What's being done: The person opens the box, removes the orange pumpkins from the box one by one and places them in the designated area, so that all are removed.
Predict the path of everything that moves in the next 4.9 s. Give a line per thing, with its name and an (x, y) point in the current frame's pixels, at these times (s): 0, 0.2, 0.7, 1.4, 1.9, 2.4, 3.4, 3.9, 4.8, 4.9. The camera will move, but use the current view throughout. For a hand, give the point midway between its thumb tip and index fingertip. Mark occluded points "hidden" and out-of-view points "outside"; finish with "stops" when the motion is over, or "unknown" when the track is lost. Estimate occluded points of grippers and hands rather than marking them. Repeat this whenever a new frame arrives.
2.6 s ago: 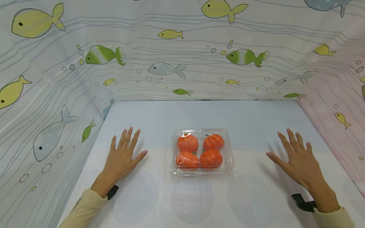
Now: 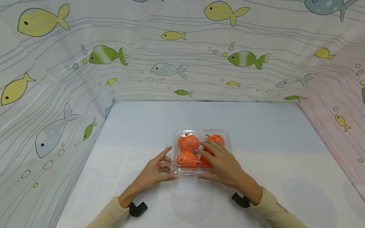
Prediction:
clear plastic clamshell box: (201, 152) (201, 152) (201, 150) (201, 145) (201, 142) stops
left hand: (171, 163) (172, 162) (172, 160) (171, 155) (171, 151) stops
right hand: (193, 166) (193, 165) (192, 162) (192, 158) (192, 153) (192, 152) (193, 153) (206, 152) (215, 150) (215, 150)

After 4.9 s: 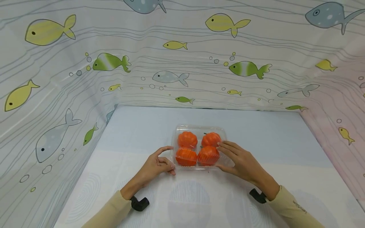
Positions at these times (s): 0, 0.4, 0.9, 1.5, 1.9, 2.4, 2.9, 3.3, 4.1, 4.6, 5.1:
clear plastic clamshell box: (200, 148) (199, 147) (199, 147) (199, 147) (199, 147) (199, 145) (200, 142) (200, 140) (200, 136) stops
right hand: (215, 159) (214, 158) (214, 157) (217, 153) (219, 147) (225, 133) (230, 129) (231, 120) (227, 116) (225, 114) (223, 116)

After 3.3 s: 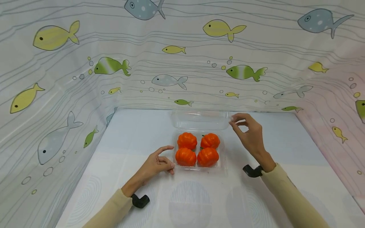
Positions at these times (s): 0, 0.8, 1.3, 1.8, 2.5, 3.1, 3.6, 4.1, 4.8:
right hand: (229, 121) (225, 117) (223, 115) (221, 117) (218, 121) (218, 123) (217, 123) (218, 123) (216, 128)

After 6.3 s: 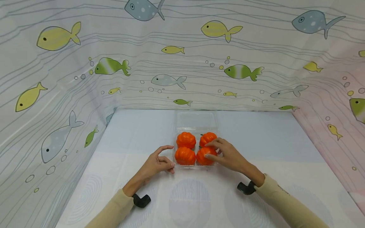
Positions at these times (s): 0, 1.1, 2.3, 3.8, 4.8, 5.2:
small orange pumpkin: (206, 156) (205, 157) (209, 151) (212, 145) (222, 138) (227, 134)
right hand: (202, 153) (199, 156) (204, 151) (211, 147) (222, 140) (226, 136)

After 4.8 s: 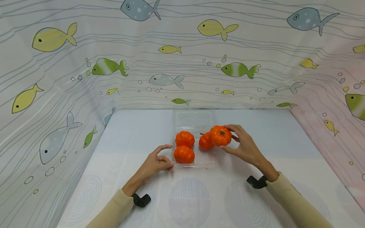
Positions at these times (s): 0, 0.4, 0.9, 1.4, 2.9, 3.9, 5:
small orange pumpkin: (220, 136) (225, 132) (232, 128) (236, 124) (242, 120) stops
right hand: (220, 138) (224, 134) (232, 130) (236, 126) (241, 120) (243, 117) (223, 121)

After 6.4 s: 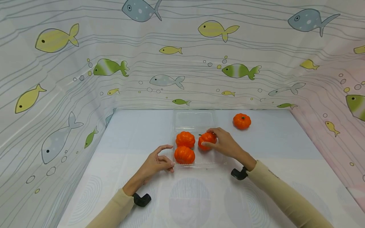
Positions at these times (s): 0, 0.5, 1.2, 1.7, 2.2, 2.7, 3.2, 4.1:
small orange pumpkin: (207, 142) (207, 145) (206, 149) (207, 151) (206, 149) (206, 142) (208, 139) (215, 136)
right hand: (202, 139) (202, 144) (199, 147) (202, 149) (202, 148) (203, 143) (205, 140) (213, 137)

